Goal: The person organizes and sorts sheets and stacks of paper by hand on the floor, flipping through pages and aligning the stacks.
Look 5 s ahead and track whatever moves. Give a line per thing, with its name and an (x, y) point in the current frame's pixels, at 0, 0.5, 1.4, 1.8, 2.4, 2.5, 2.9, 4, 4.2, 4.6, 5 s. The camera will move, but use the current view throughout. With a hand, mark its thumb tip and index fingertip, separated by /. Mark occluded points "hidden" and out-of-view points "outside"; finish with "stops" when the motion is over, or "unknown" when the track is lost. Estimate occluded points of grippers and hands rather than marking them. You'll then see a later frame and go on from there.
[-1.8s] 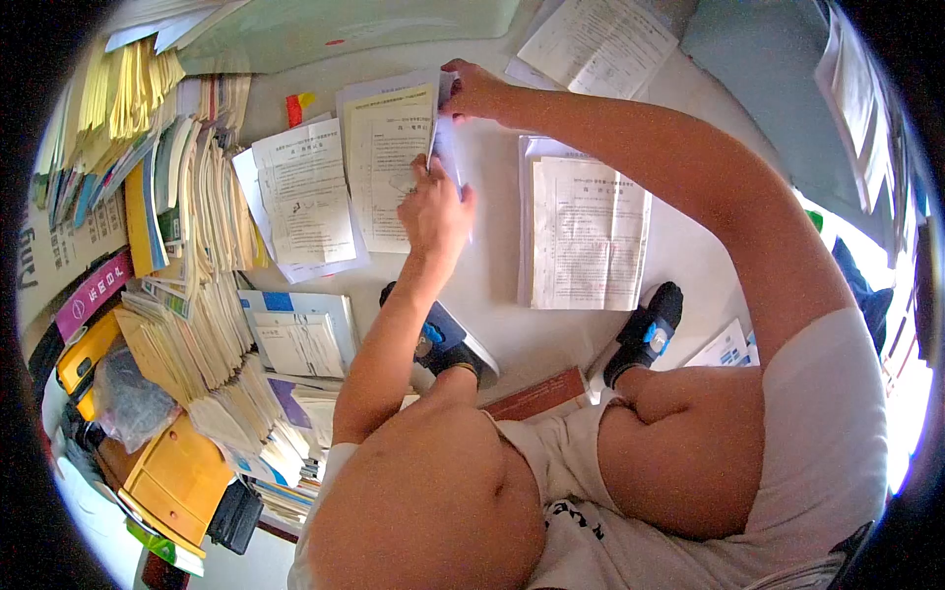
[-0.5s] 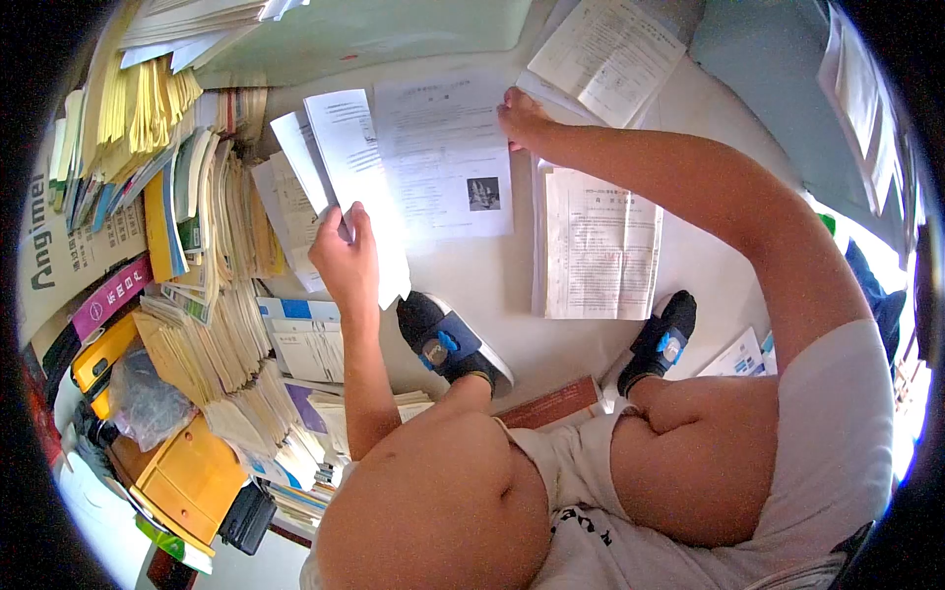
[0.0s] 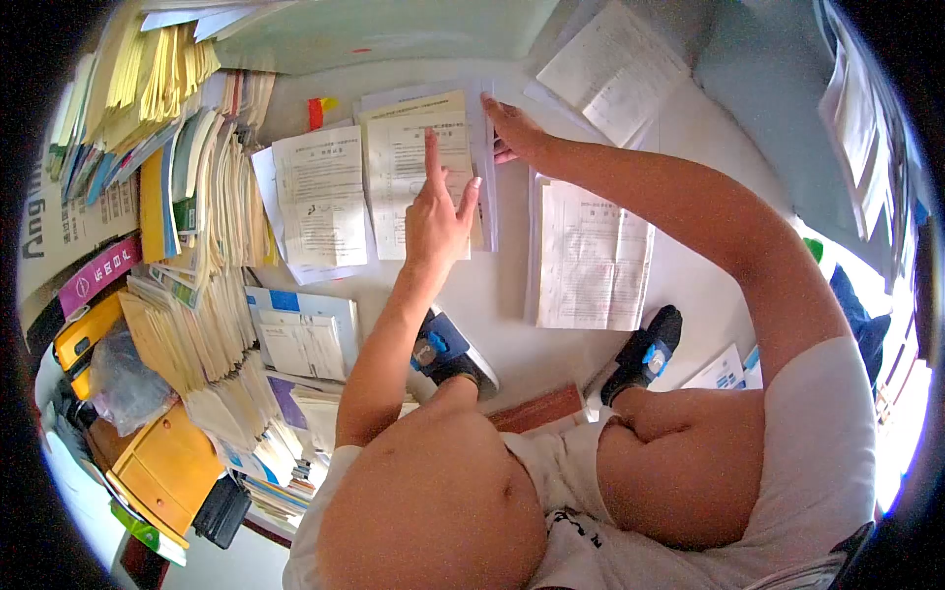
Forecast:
paper stack with cream and yellow top sheets: (424, 171) (436, 183) (458, 241) (458, 240) (460, 242) (459, 240) (466, 238) hidden hidden hidden hidden
thick stack of creased exam papers: (591, 254) (591, 254) (587, 249) (586, 247) (586, 244) (585, 246) (606, 247) (524, 238) (522, 264) (515, 211) (541, 212)
left hand: (473, 181)/(430, 136) (402, 203)/(350, 184) (430, 250)/(422, 238) (430, 252)/(422, 242) (430, 253)/(424, 244) (427, 253)/(422, 243) (430, 252)/(424, 242) (487, 281)/(480, 257) (491, 297)/(475, 257) (475, 254)/(462, 230) (364, 220)/(323, 194)
right hand: (474, 117)/(477, 121) (481, 156)/(476, 132) (619, 237)/(644, 224) (621, 242)/(647, 229) (623, 227)/(642, 209) (625, 230)/(642, 214) (653, 225)/(670, 201) (557, 258)/(562, 208) (562, 281)/(564, 231) (557, 240)/(558, 211) (576, 224)/(569, 210)

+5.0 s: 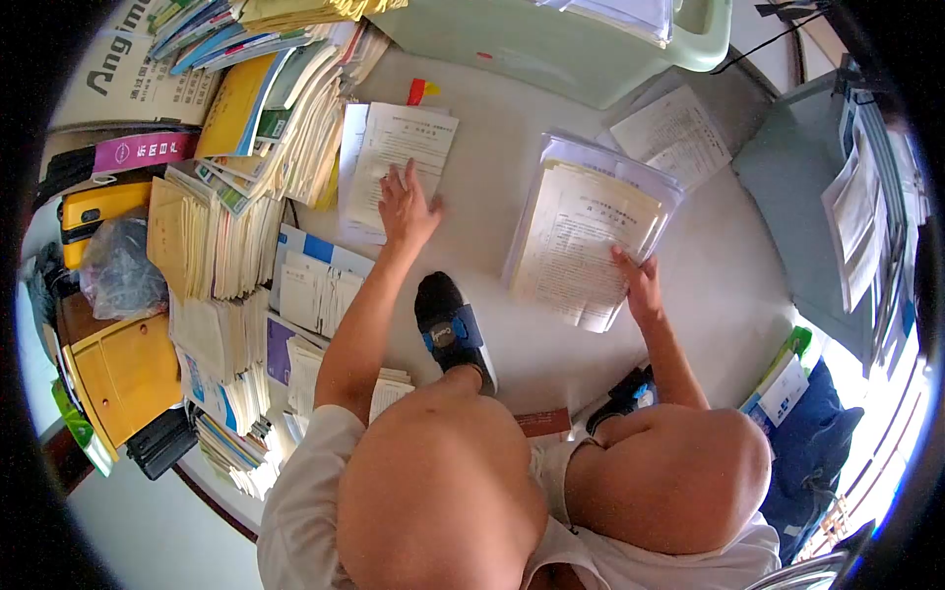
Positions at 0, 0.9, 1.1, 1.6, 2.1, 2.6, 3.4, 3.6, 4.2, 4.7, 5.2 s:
thick stack of creased exam papers: (589, 236) (586, 241) (585, 242) (589, 244) (588, 245) (621, 261) (581, 247) (568, 238) (563, 234) (587, 252) (605, 257)
thin stack of printed white papers: (397, 167) (397, 167) (397, 169) (399, 170) (395, 165) (423, 176) hidden hidden hidden hidden hidden
left hand: (432, 198)/(407, 160) (445, 203)/(421, 170) (439, 203)/(410, 169) (454, 231)/(436, 199) (438, 210)/(427, 162) (467, 203)/(463, 173) (490, 228)/(498, 223) (513, 239)/(504, 225) (522, 247)/(506, 218) (542, 262)/(529, 221) (578, 274)/(580, 229)
right hand: (619, 250)/(614, 240) (617, 250)/(613, 242) (619, 253)/(615, 244) (620, 258)/(616, 250) (617, 256)/(617, 249) (655, 272)/(649, 268) (627, 242)/(616, 233) (602, 242)/(614, 241) (593, 232)/(610, 217) (623, 268)/(623, 243) (634, 278)/(640, 247)

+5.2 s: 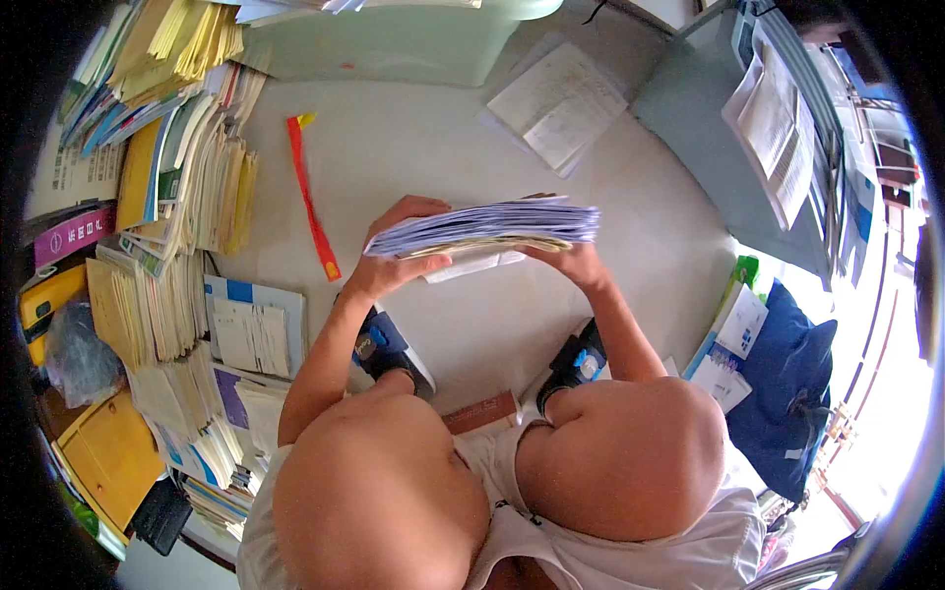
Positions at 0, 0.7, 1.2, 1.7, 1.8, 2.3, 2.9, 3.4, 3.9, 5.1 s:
thick stack of creased exam papers: (481, 235) (488, 228) (468, 239) (469, 238) (469, 238) (453, 248) (490, 232) (507, 210) stops
folded printed exam papers: (769, 130) (769, 130) (769, 130) (769, 130) (769, 130) (769, 130) (769, 130) (769, 130) (756, 138) (626, 231)
left hand: (452, 259)/(445, 214) (443, 248)/(442, 221) (448, 266)/(441, 248) (449, 263)/(439, 246) (446, 263)/(437, 246) (427, 276)/(421, 261) (464, 251)/(454, 232) (481, 226)/(461, 204) (466, 233)/(441, 214) (461, 234)/(445, 206)
right hand: (521, 248)/(521, 215) (525, 263)/(522, 225) (512, 228)/(519, 225) (574, 118)/(619, 126) (577, 114)/(617, 126) (577, 112)/(600, 102) (544, 212)/(564, 184) (650, 183)/(627, 173) (770, 203)/(747, 209) (552, 181)/(579, 174)

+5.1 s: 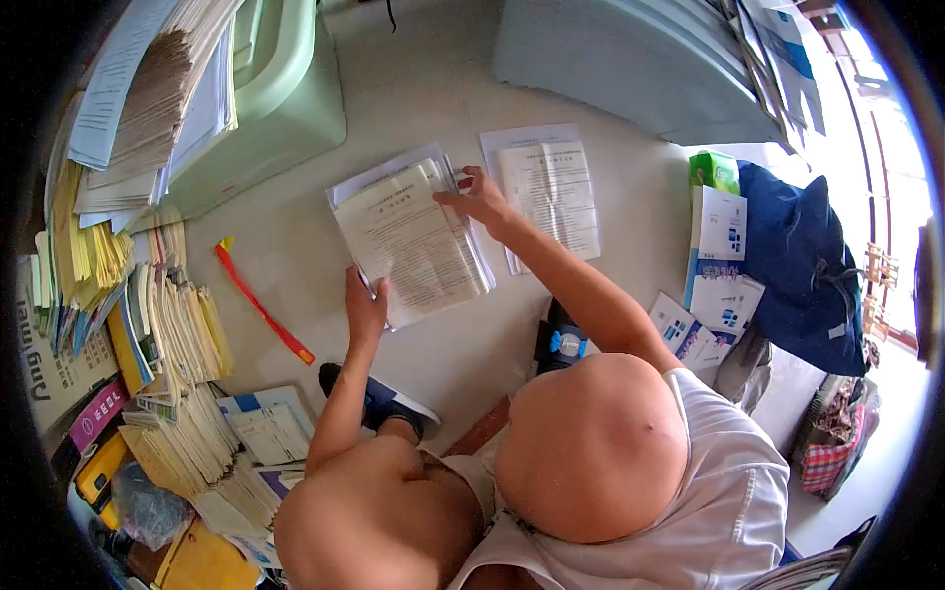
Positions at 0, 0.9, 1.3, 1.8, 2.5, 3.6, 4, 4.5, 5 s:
thick stack of creased exam papers: (412, 240) (491, 255) (532, 262) (558, 241) (555, 201) (508, 244) (390, 249) (368, 284) (383, 296)
left hand: (385, 280)/(360, 263) (378, 243)/(404, 221) (439, 213)/(493, 220) (540, 247)/(529, 220) (512, 231)/(487, 210) (388, 214)/(454, 207) (385, 277)/(370, 251) (362, 308)/(343, 280) (376, 307)/(370, 292)
right hand: (433, 196)/(466, 170) (524, 242)/(518, 206) (589, 235)/(566, 212) (587, 222)/(582, 212) (575, 186)/(590, 189) (533, 213)/(520, 194) (455, 235)/(456, 202) (426, 266)/(418, 240) (421, 265)/(427, 238)

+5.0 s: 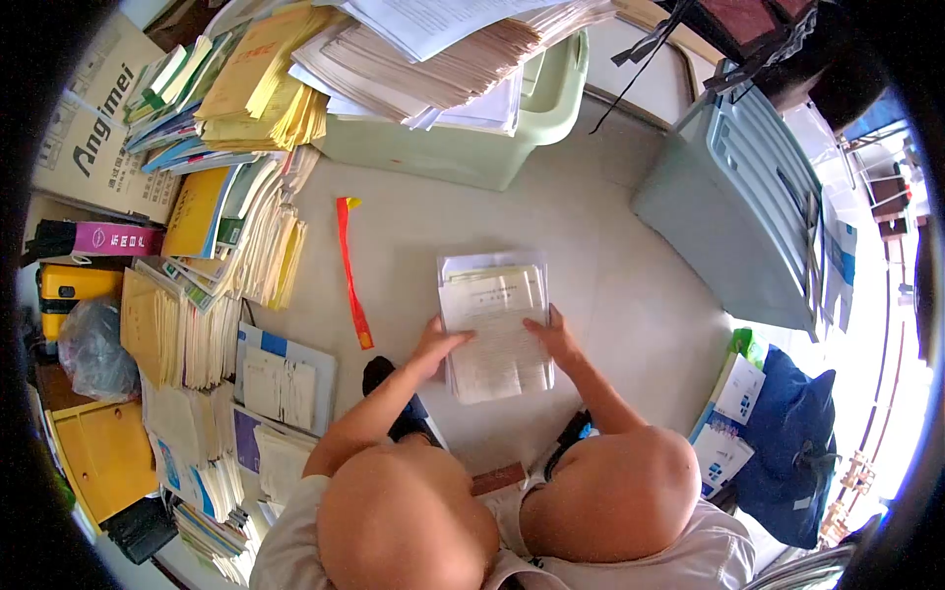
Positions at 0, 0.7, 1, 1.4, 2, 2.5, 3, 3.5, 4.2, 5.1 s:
thick stack of creased exam papers: (495, 327) (570, 346) (570, 346) (570, 346) (570, 346) (516, 335) (514, 322) (519, 324) (520, 314) (609, 299)
white printed sheet: (440, 18) outside (468, 2) outside (404, 235) (424, 332) (427, 329) (428, 328) (426, 316) (486, 302)
left hand: (474, 334)/(468, 320) outside outside (353, 17)/outside (268, 298)/(240, 248) (374, 350)/(396, 340) (379, 351)/(397, 338) (379, 353)/(398, 339) (389, 337)/(388, 322) (447, 322)/(444, 305)
right hand: (524, 321)/(532, 303) outside/(611, 32) outside/(561, 16) outside/(557, 5) (622, 96)/(620, 111) (528, 310)/(541, 313) (513, 315)/(537, 296) (510, 315)/(540, 291) (513, 320)/(525, 304) (610, 303)/(596, 300)

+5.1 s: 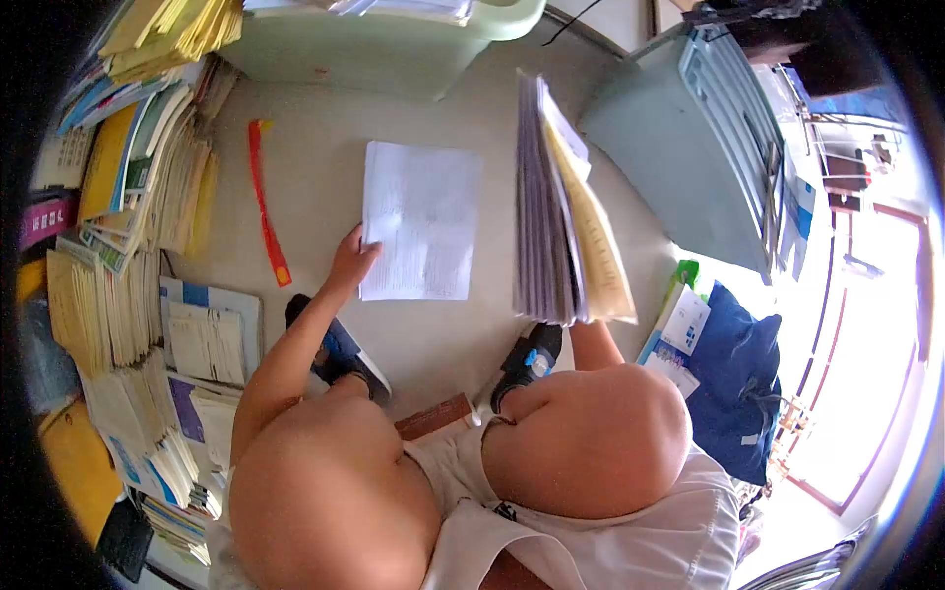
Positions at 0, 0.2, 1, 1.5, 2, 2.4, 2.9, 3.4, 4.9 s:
thick stack of creased exam papers: (567, 214) (468, 226) (425, 218) (485, 212) (501, 210) stops
white printed sheet: (418, 221) (388, 221) (370, 268) (384, 212) (356, 214) stops
left hand: (376, 245)/(372, 227) (378, 244)/(379, 225) (390, 219)/(386, 208) (354, 225)/(351, 214) (292, 101)/(301, 88) outside/(288, 8) outside outside outside/(265, 1)
right hand: (559, 221)/(542, 217) (500, 224)/(489, 216) (461, 211)/(463, 203) (521, 211)/(516, 205) (569, 166)/(577, 155) outside outside outside outside

